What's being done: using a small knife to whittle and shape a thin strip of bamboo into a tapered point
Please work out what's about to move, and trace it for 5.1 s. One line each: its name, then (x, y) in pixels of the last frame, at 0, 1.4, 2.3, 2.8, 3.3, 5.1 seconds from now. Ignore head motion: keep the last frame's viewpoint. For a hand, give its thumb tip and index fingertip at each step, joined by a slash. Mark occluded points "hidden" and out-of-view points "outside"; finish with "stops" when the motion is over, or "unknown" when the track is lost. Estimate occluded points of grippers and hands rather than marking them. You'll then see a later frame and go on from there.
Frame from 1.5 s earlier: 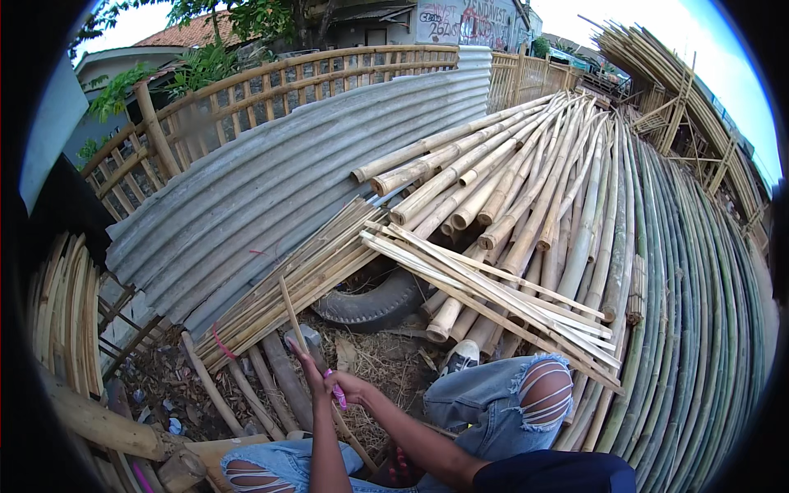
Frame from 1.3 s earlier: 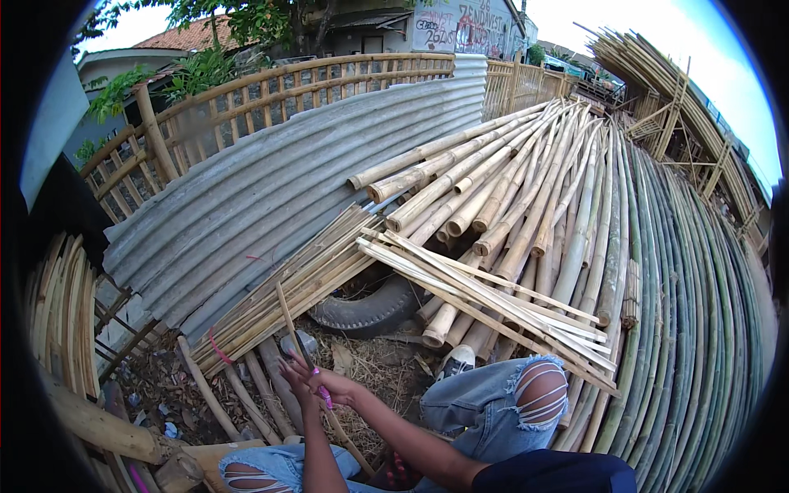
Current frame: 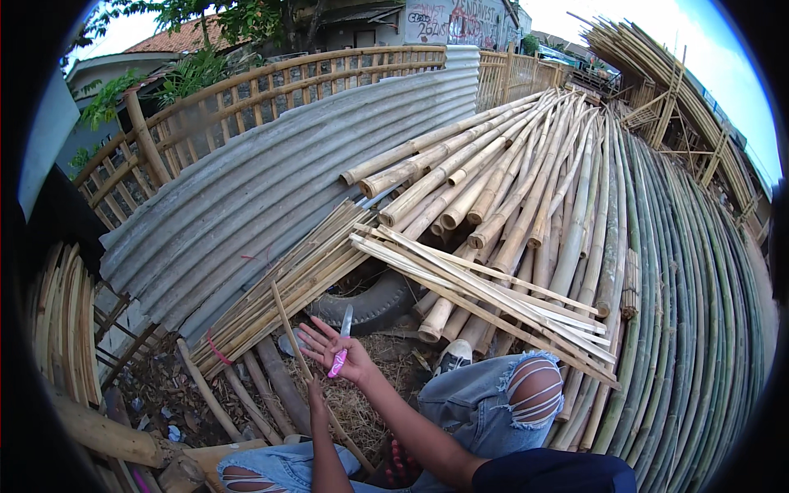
small knife with pink handle: (343, 344) (343, 346) (333, 364) (340, 364) (337, 380) (376, 348)
left hand: (297, 380)/(306, 371) (293, 367)/(305, 344) (290, 382)/(286, 362) (353, 374)/(344, 351) (351, 382)/(342, 367) (347, 369)/(385, 357)
right hand: (335, 354)/(311, 326) (339, 345)/(313, 326) (327, 356)/(307, 342) (332, 350)/(313, 341) (323, 368)/(304, 362) (375, 334)/(354, 331)

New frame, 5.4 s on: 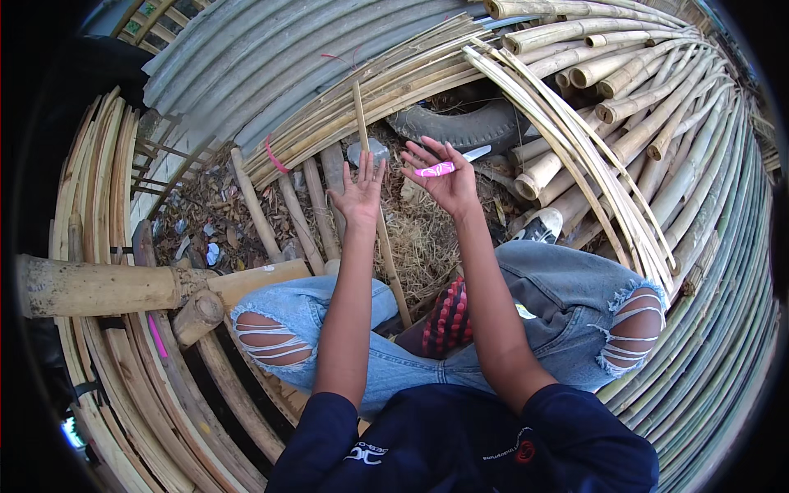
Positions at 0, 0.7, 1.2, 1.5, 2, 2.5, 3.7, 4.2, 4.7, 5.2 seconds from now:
small knife with pink handle: (454, 164) (416, 192) (464, 187) (419, 175) (409, 193) (415, 197) (401, 204) (413, 191) (407, 174) (386, 179)
left hand: (326, 189)/(349, 159) (321, 201)/(334, 170) (317, 176)/(339, 136) (337, 170)/(375, 139) (355, 172)/(394, 150) (390, 170)/(421, 169) (386, 210)/(395, 210) (358, 207)/(362, 205) (297, 203)/(295, 155) (307, 197)/(310, 152)
right hand: (443, 149)/(416, 146) (413, 197)/(386, 192) (458, 184)/(442, 169) (409, 171)/(390, 169) (400, 188)/(378, 194) (406, 210)/(383, 183) (389, 213)/(382, 218) (402, 200)/(396, 203) (377, 184)/(395, 194) (359, 199)/(365, 206)

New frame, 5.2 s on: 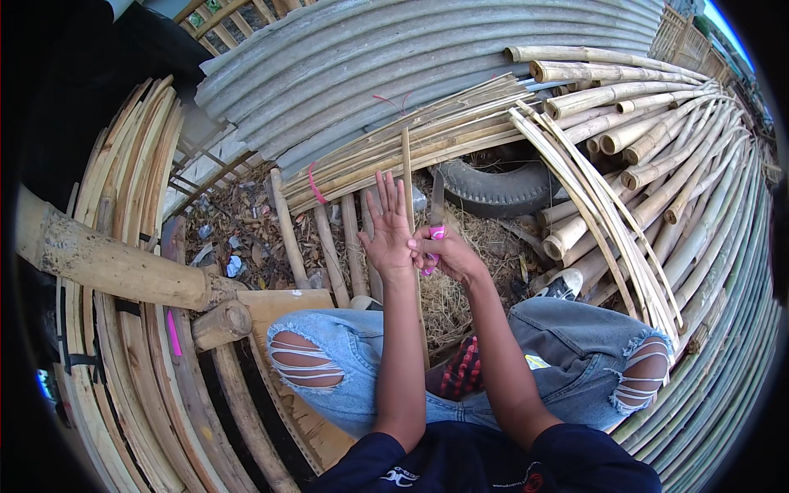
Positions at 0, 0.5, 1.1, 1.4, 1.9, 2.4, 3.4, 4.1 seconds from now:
small knife with pink handle: (436, 227) (462, 214) (464, 213) (489, 219) (493, 245) (484, 195) (438, 183) (479, 192)
thin flat bamboo strip: (413, 244) (413, 244) (413, 244) (413, 244) (412, 248) (426, 200) (430, 217) (426, 222)
left hand: (354, 232)/(364, 189) (342, 236)/(347, 189) unknown
right hand: (409, 242)/(413, 249) (433, 206)/(415, 198) (441, 208)/(424, 203) (478, 203)/(464, 207) (478, 246)/(481, 253) (464, 192)/(469, 201) (422, 192)/(446, 188) (488, 199)/(499, 195)

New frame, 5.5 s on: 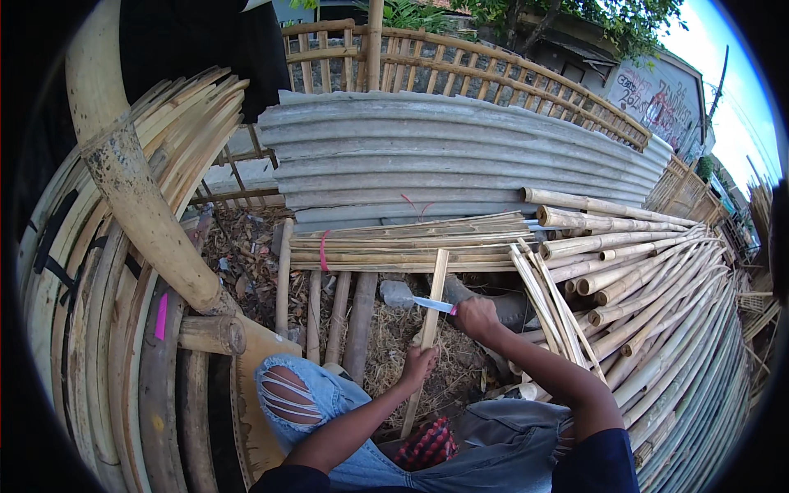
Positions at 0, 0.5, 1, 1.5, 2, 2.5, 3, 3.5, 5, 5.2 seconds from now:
small knife with pink handle: (449, 308) (428, 357) (432, 349) (452, 316) (449, 318) (507, 245) (478, 299) (452, 326) (455, 305) (436, 350)
thin flat bamboo strip: (427, 341) (421, 348) (417, 358) (424, 356) (422, 361) (426, 363) stops
left hand: (437, 349)/(429, 362) (429, 364)/(420, 374) (427, 370)/(416, 380) (430, 374)/(422, 383) stops
right hand: (459, 315)/(466, 318) (447, 351)/(453, 353) (452, 340)/(457, 342) (460, 327)/(465, 330) (463, 324)/(468, 327) (511, 257)/(516, 259) (485, 311)/(490, 306) (466, 331)/(474, 331) (462, 319)/(470, 323) (457, 332)/(466, 332)

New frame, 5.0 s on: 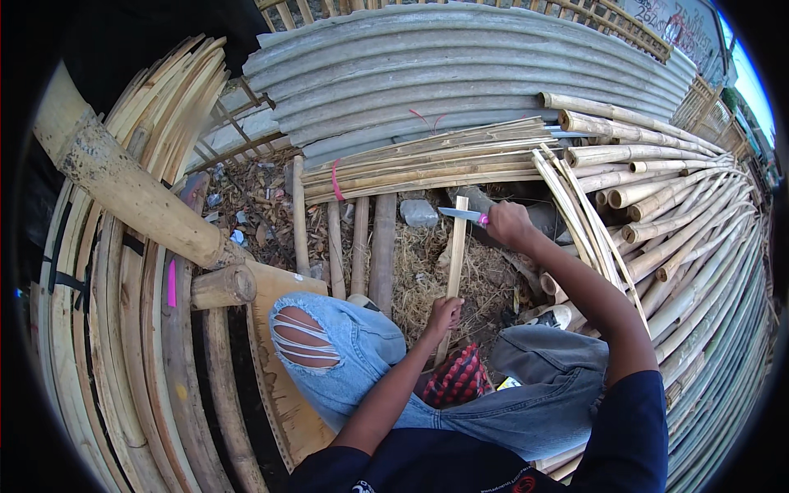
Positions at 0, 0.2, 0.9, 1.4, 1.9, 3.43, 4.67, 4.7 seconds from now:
small knife with pink handle: (477, 218) (460, 269) (472, 266) (477, 225) (512, 152) (473, 213) (486, 213) (485, 215)
right hand: (485, 234)/(495, 237) (482, 248)/(492, 248) (483, 264)/(493, 263) (485, 247)/(494, 248) (517, 167)/(522, 173) (483, 224)/(491, 228) (483, 233)/(490, 238) (482, 237)/(489, 241)

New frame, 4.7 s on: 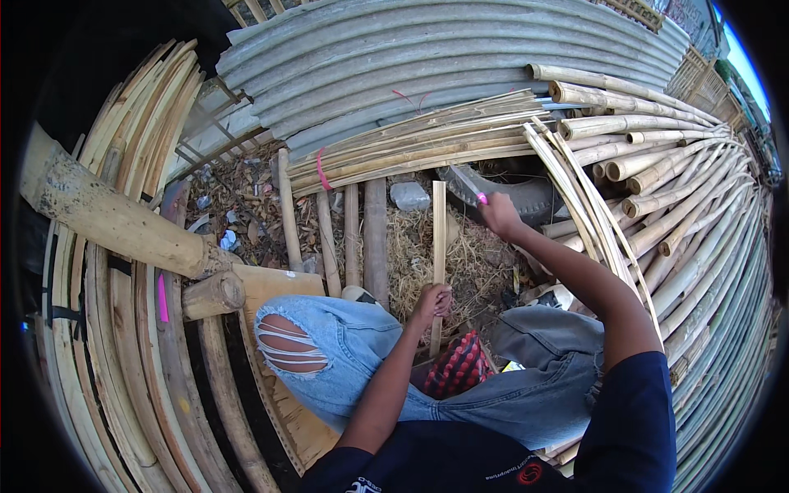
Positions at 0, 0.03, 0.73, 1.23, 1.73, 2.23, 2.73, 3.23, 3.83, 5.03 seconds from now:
small knife with pink handle: (477, 194) (476, 195) (465, 242) (508, 125) (503, 178) (474, 215) (449, 207) (464, 179) (441, 225) (437, 210)
thin flat bamboo strip: (439, 269) (440, 268) (443, 267) (461, 268) (452, 267) (436, 268) (432, 267) (439, 270) (433, 267) (429, 271)
left hand: (449, 285)/(438, 299) (449, 285)/(438, 299) (454, 284)/(443, 298) (466, 285)/(462, 297) (445, 255)/(454, 253) (452, 242)/(448, 246) (444, 235)/(441, 241) (456, 238)/(451, 249) (447, 227)/(447, 242) (445, 229)/(444, 241)
right hand: (476, 215)/(483, 220) (475, 219)/(482, 222) (479, 242)/(488, 237) (510, 137)/(521, 145) (506, 192)/(515, 191) (472, 225)/(494, 223) (447, 217)/(470, 217) (459, 185)/(478, 192) (439, 219)/(467, 220) (430, 208)/(456, 212)

